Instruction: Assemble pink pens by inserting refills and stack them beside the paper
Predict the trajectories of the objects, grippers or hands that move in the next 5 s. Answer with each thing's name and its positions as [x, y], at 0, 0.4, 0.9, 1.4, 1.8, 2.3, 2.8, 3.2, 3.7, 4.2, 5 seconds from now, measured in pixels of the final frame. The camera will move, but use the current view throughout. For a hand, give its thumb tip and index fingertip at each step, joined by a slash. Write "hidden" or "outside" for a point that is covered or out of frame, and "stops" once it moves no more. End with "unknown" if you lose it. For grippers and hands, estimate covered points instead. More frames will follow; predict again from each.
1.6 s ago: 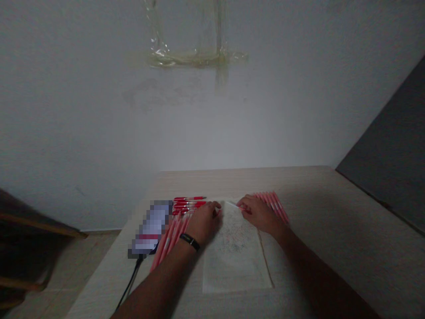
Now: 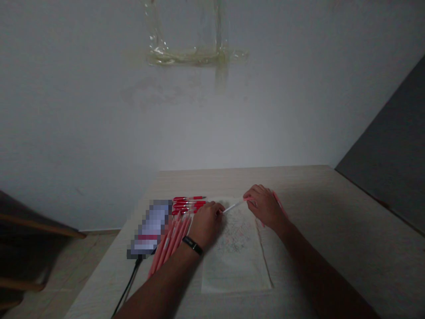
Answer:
white pen refill: [233, 206] [229, 207] [229, 207] [230, 207] [231, 208] [230, 208] [230, 210] [227, 207] [228, 208] [230, 212] [233, 217]
pink pen cap: [249, 200] [243, 206] [242, 207] [237, 208] stops
right hand: [251, 201]/[245, 200] [246, 207]/[238, 202] [249, 209]/[240, 203] [243, 206]/[236, 198] [245, 207]/[237, 199] [244, 206]/[238, 201] [241, 207]/[242, 208] [243, 210]/[243, 211] [243, 211]/[242, 211] [240, 209]/[239, 209] [245, 217]/[242, 216]

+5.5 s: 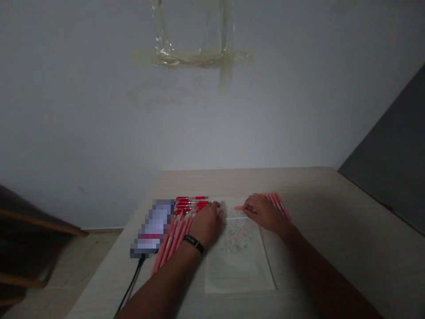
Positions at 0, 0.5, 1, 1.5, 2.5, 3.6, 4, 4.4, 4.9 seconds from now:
left hand: [221, 213]/[220, 208] [229, 214]/[232, 210] [231, 211]/[230, 207] [234, 214]/[235, 208] [225, 212]/[233, 210] [227, 212]/[232, 208] [226, 214]/[232, 211] [223, 214]/[227, 210] [223, 213]/[227, 208]
right hand: [245, 210]/[246, 213] [239, 208]/[239, 207] [243, 204]/[245, 202] [242, 205]/[244, 202] [237, 216]/[237, 212] [237, 212]/[239, 211] [239, 208]/[239, 208] [239, 208]/[241, 207] [234, 214]/[235, 214]

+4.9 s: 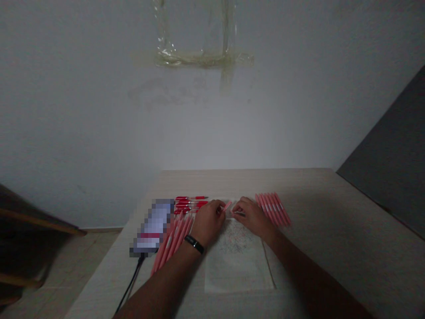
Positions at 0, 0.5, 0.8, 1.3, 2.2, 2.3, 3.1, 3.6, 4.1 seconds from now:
left hand: [223, 213]/[226, 208] [223, 214]/[227, 210] [227, 215]/[232, 211] [226, 205]/[227, 199] [225, 210]/[225, 208] [224, 210]/[225, 208] [223, 212]/[225, 209] [221, 211]/[223, 206] [226, 214]/[225, 209]
right hand: [234, 214]/[234, 214] [240, 207]/[240, 208] [237, 207]/[236, 205] [236, 208]/[236, 208] [238, 205]/[241, 206] [238, 205]/[241, 206] [230, 217]/[233, 215] [236, 207]/[240, 212] [240, 205]/[243, 210]

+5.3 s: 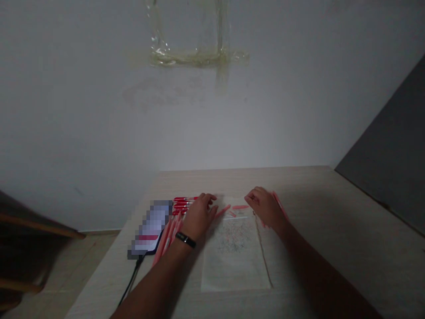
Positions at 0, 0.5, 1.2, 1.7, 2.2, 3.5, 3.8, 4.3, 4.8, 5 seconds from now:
left hand: [216, 207]/[216, 202] [210, 198]/[209, 202] [220, 225]/[224, 205] [223, 218]/[224, 204] [219, 208]/[221, 204] [224, 212]/[226, 208] [223, 212]/[226, 209] [224, 211]/[226, 209] [224, 214]/[225, 215] [222, 211]/[222, 213]
right hand: [247, 198]/[249, 203] [252, 195]/[254, 200] [252, 196]/[254, 202] [252, 196]/[253, 202] [251, 198]/[252, 203] [234, 214]/[233, 215] [233, 215]/[232, 217] [232, 212]/[234, 216] [229, 214]/[229, 213] [235, 209]/[238, 211]

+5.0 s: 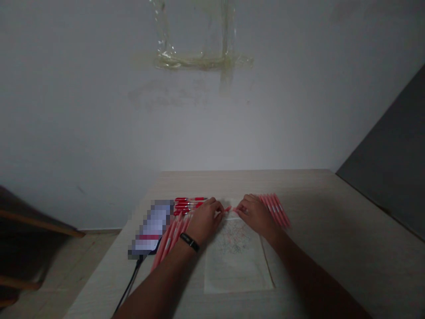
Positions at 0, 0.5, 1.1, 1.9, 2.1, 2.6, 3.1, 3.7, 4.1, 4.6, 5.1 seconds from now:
left hand: [223, 212]/[223, 214] [224, 212]/[224, 213] [224, 211]/[224, 211] [227, 215]/[228, 217] [227, 215]/[227, 217] [226, 216]/[227, 211] [220, 215]/[222, 212] [222, 215]/[228, 211] [225, 213]/[231, 211] [229, 216]/[232, 213] [228, 212]/[227, 210]
right hand: [235, 211]/[238, 213] [237, 212]/[239, 214] [236, 211]/[237, 213] [231, 215]/[231, 214] [232, 215]/[230, 213] [231, 215]/[231, 215] [236, 211]/[236, 212] [242, 207]/[240, 206] [241, 207]/[237, 204] [239, 207]/[235, 199] [239, 208]/[235, 203]

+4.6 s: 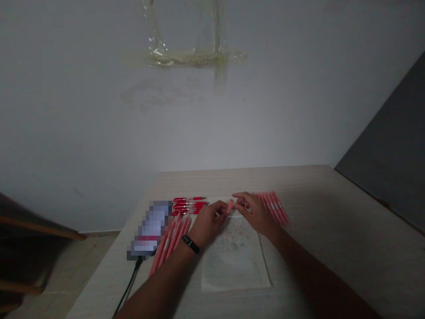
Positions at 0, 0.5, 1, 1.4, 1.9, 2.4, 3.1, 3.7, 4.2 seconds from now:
white pen refill: [235, 216] [235, 216] [235, 216] [235, 216] [235, 216] [235, 216] [235, 217] [232, 215] [228, 209]
pink pen barrel: [230, 207] [224, 203] [223, 202] [219, 204] [218, 204] [221, 204] [221, 209] [225, 211] hidden
left hand: [227, 215]/[231, 212] [226, 211]/[225, 209] [224, 210]/[222, 209] [219, 212]/[220, 210] [218, 210]/[219, 209] [218, 212]/[220, 207] [220, 212]/[222, 211] [226, 218]/[232, 217] [219, 215]/[223, 214]
right hand: [237, 206]/[233, 198] [238, 207]/[233, 202] [237, 207]/[234, 202] [237, 208]/[233, 203] [237, 208]/[234, 203] [244, 208]/[244, 211] [244, 216]/[244, 217] [235, 215]/[236, 216] [242, 212]/[243, 213]

